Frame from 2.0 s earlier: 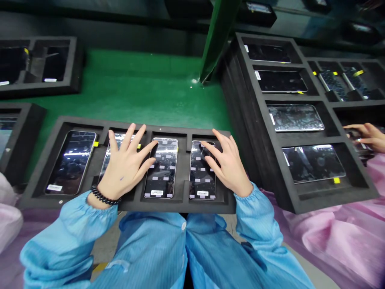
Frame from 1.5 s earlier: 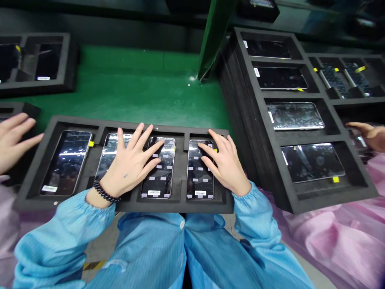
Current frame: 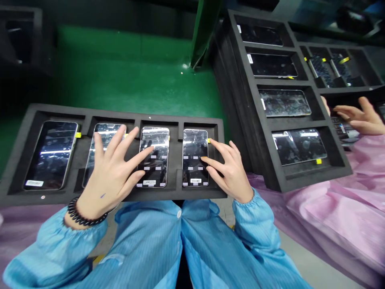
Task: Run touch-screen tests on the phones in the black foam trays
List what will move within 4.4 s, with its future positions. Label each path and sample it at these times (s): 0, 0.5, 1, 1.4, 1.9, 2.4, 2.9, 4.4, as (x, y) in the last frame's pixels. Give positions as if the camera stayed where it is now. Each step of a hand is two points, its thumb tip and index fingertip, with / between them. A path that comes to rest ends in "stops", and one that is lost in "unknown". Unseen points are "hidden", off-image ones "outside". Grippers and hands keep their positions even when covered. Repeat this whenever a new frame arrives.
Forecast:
left hand: (142, 166)/(155, 148) (132, 176)/(145, 155) unknown
right hand: (207, 165)/(201, 160) (194, 169)/(187, 162) (197, 178)/(189, 172) (208, 179)/(199, 173) (199, 181)/(192, 172) (210, 181)/(201, 174) (208, 192)/(199, 188) (180, 183)/(173, 174)

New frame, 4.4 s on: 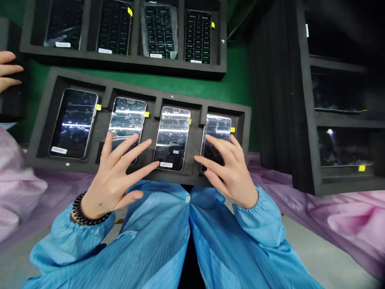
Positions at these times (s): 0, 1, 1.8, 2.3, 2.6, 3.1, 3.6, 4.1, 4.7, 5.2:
left hand: (143, 195)/(164, 163) (165, 147)/(175, 131) (181, 126)/(188, 116) (171, 127)/(176, 117) (164, 128)/(165, 116) (168, 131)/(167, 118) (167, 134)/(165, 118) (170, 145)/(164, 123) (166, 167)/(163, 142) (167, 182)/(161, 157)
right hand: (203, 169)/(194, 159) (227, 153)/(218, 143) (206, 129)/(202, 122) (213, 131)/(208, 122) (223, 133)/(219, 125) (224, 135)/(221, 127) (223, 138)/(220, 130) (222, 145)/(220, 136) (221, 161)/(217, 153) (220, 172)/(215, 164)

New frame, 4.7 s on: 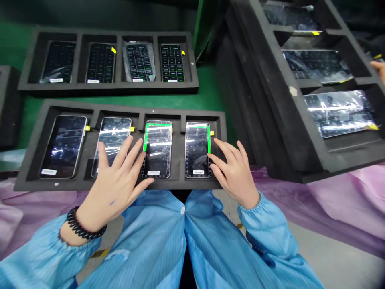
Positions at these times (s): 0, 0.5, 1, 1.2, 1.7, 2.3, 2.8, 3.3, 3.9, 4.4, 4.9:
left hand: (152, 176)/(149, 152) (155, 193)/(149, 168) (140, 175)/(141, 169) (144, 168)/(157, 151) (150, 162)/(168, 138) (130, 173)/(138, 155) (128, 175)/(140, 160) (136, 185)/(148, 167) (129, 181)/(142, 168) (116, 172)/(134, 157) (115, 170)/(134, 156)
right hand: (211, 163)/(207, 156) (212, 174)/(207, 168) (216, 168)/(210, 168) (208, 169)/(200, 146) (204, 165)/(188, 137) (217, 172)/(210, 172) (220, 171)/(213, 170) (217, 170)/(210, 171) (185, 178)/(179, 172) (150, 183)/(148, 170) (175, 147)/(173, 140)

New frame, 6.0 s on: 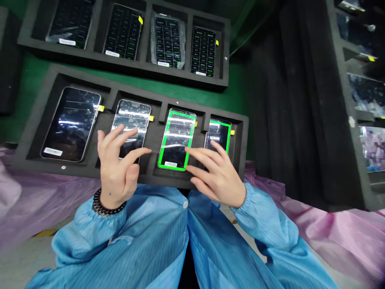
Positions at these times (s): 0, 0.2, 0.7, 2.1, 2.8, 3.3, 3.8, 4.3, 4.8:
left hand: (136, 166)/(151, 151) (135, 166)/(150, 151) (134, 165)/(149, 149) (141, 166)/(153, 144) (154, 167)/(169, 160) (154, 164)/(166, 157) (154, 165)/(165, 157) stops
right hand: (191, 176)/(187, 170) (201, 148)/(197, 142) (212, 131)/(209, 123) (234, 180)/(226, 182) (236, 136)/(232, 126) (228, 143)/(221, 136) (212, 176)/(206, 169) (219, 139)/(213, 132) (213, 136)/(210, 128)

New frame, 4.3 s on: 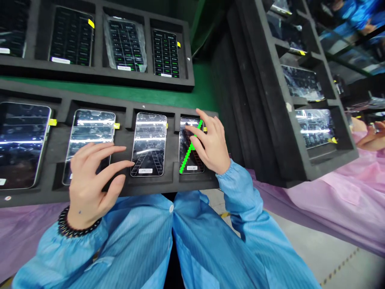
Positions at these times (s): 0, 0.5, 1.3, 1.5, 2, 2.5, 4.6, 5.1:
left hand: (123, 173)/(133, 165) (122, 172)/(133, 164) (121, 174)/(134, 164) (120, 174)/(133, 164) (80, 182)/(102, 180) unknown
right hand: (191, 137)/(185, 130) (185, 135)/(183, 127) (207, 181)/(201, 176) (212, 177)/(205, 175) (173, 121)/(169, 117) (162, 130)/(161, 126) (149, 149)/(148, 139) (158, 174)/(155, 163)

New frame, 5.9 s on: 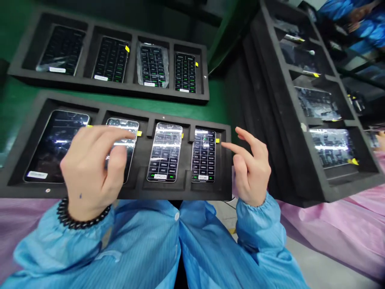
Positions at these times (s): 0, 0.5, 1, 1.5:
left hand: (126, 146)/(139, 140) (165, 152)/(173, 131) (169, 150)/(178, 132) (138, 199)/(155, 179)
right hand: (235, 154)/(220, 145) (221, 154)/(216, 141) (223, 154)/(219, 139) (213, 188)/(206, 177)

